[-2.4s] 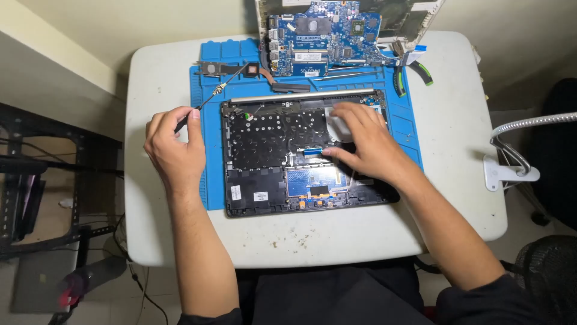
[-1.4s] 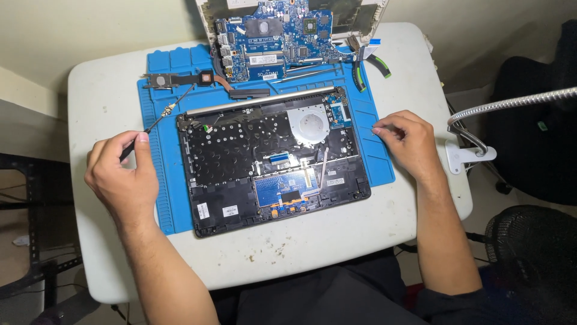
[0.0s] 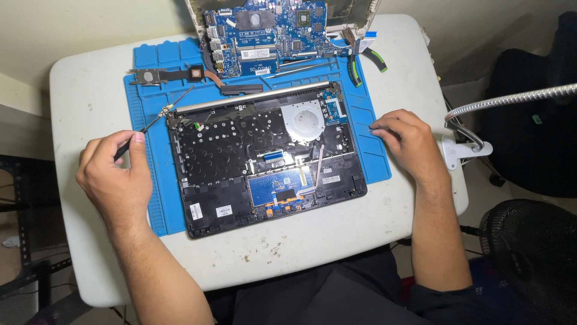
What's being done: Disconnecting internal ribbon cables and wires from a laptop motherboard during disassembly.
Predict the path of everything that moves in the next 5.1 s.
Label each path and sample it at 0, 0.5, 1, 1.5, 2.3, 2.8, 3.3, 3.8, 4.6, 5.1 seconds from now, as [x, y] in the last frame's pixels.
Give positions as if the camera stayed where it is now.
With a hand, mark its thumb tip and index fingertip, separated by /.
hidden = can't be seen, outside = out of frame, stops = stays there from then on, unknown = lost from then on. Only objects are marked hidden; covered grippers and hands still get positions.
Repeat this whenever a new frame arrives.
black-handled screwdriver with yellow tape: [157, 117] [160, 118] [161, 120] [162, 119] [163, 120] [133, 118] [120, 143] [114, 145] [120, 142] [137, 126]
left hand: [135, 136]/[135, 134] [139, 136]/[138, 134] [140, 138]/[141, 134] [140, 138]/[141, 134] [142, 137]/[142, 135] [112, 140]/[113, 137] [98, 155]/[89, 154] [101, 153]/[91, 146] [104, 151]/[98, 143] [86, 112]/[109, 135]
right hand: [375, 132]/[373, 127] [373, 130]/[371, 129] [374, 131]/[372, 128] [372, 135]/[373, 131] [373, 136]/[367, 132] [369, 138]/[365, 133] [324, 164]/[320, 134] [285, 143]/[280, 109] [296, 141]/[292, 116] [297, 145]/[293, 117]

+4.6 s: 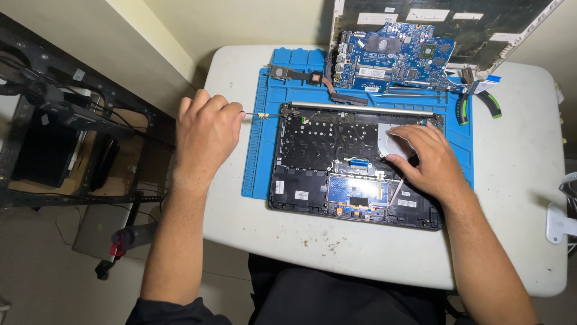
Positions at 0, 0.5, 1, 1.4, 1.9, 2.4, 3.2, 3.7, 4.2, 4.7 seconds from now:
black-handled screwdriver with yellow tape: [253, 114] [271, 105] [274, 102] [276, 100] stops
left hand: [241, 117]/[240, 110] [244, 86]/[251, 106] [266, 81]/[265, 106] [253, 66]/[253, 81] [277, 90]/[256, 82] [285, 91]/[261, 81] [264, 80]/[265, 82] [271, 89]/[265, 83] [290, 86]/[270, 74] [288, 87]/[271, 79]
right hand: [387, 157]/[391, 133] [387, 160]/[392, 135] [382, 170]/[382, 137] stops

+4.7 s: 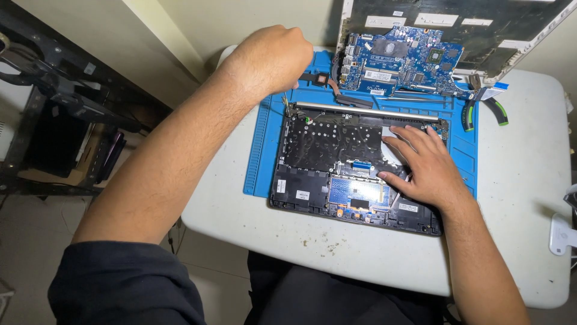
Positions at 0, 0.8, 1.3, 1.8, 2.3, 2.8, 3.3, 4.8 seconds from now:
black-handled screwdriver with yellow tape: [285, 97] [288, 99] [283, 101] [288, 73] [297, 83] [286, 77] [291, 88] [346, 120]
left hand: [293, 85]/[277, 77] [264, 68]/[272, 82] [286, 88]/[265, 87] [283, 109]/[263, 109] [292, 115]/[284, 117] [285, 108]/[279, 113] [287, 125]/[276, 125] [349, 160]/[335, 159]
right hand: [381, 175]/[384, 139] [381, 176]/[384, 139] [382, 176]/[385, 139] [379, 176]/[383, 140] [379, 175]/[384, 140] [378, 175]/[385, 140] [379, 175]/[385, 140] [355, 169]/[356, 163]

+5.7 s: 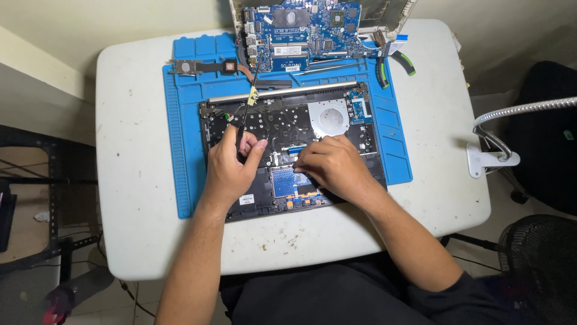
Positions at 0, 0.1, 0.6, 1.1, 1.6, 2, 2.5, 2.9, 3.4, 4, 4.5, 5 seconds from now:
black-handled screwdriver with yellow tape: [249, 105] [250, 106] [257, 111] [259, 112] [264, 113] [265, 113] [264, 113] [260, 112] [216, 105] [148, 121] [156, 107] [158, 104]
left hand: [263, 140]/[248, 151] [264, 140]/[248, 151] [268, 143]/[253, 154] [266, 142]/[253, 154] [269, 145]/[255, 155] [269, 146]/[257, 153] [268, 146]/[256, 154] [264, 143]/[254, 152] [204, 132]/[222, 147] [130, 133]/[123, 129] [141, 108]/[132, 112] [142, 103]/[134, 108]
right hand: [299, 168]/[299, 166] [300, 167]/[300, 165] [392, 130]/[394, 122] [404, 131]/[404, 126] [400, 132]/[399, 130] [397, 131]/[397, 129] [396, 129]/[395, 126] [395, 129]/[393, 126] [393, 127]/[392, 124] [389, 133]/[390, 133] [386, 138]/[390, 132] [386, 138]/[390, 132]

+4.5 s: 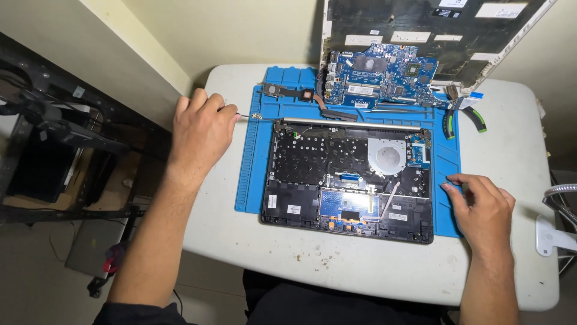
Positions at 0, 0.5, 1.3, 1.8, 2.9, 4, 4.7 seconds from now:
black-handled screwdriver with yellow tape: [248, 116] [250, 113] [264, 112] [274, 112] stops
left hand: [237, 115]/[231, 116] [239, 110]/[233, 113] [267, 91]/[256, 110] [255, 81]/[257, 96] [259, 74]/[254, 94] [253, 77]/[258, 96] [263, 75]/[257, 95]

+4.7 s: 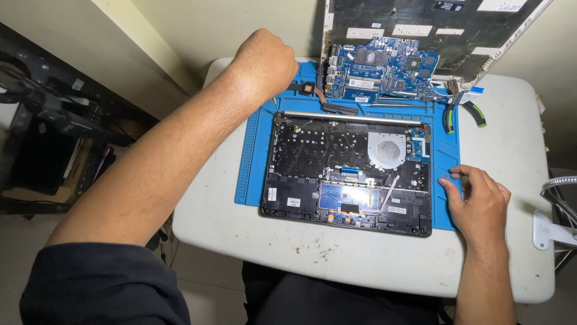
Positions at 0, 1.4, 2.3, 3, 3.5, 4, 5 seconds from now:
black-handled screwdriver with yellow tape: [275, 101] [278, 101] [278, 102] [355, 176] [347, 195] [324, 180] [324, 182]
left hand: [267, 64]/[260, 84] [268, 68]/[262, 84] [266, 68]/[258, 86] [328, 171]/[322, 177] [324, 194]/[320, 195] [304, 184]/[303, 184] [307, 185]/[305, 185]
right hand: [442, 182]/[453, 175] [441, 181]/[453, 174] [441, 182]/[453, 174] [414, 195]/[421, 174] [409, 204]/[408, 203] [453, 172]/[455, 167] [449, 179]/[455, 171]

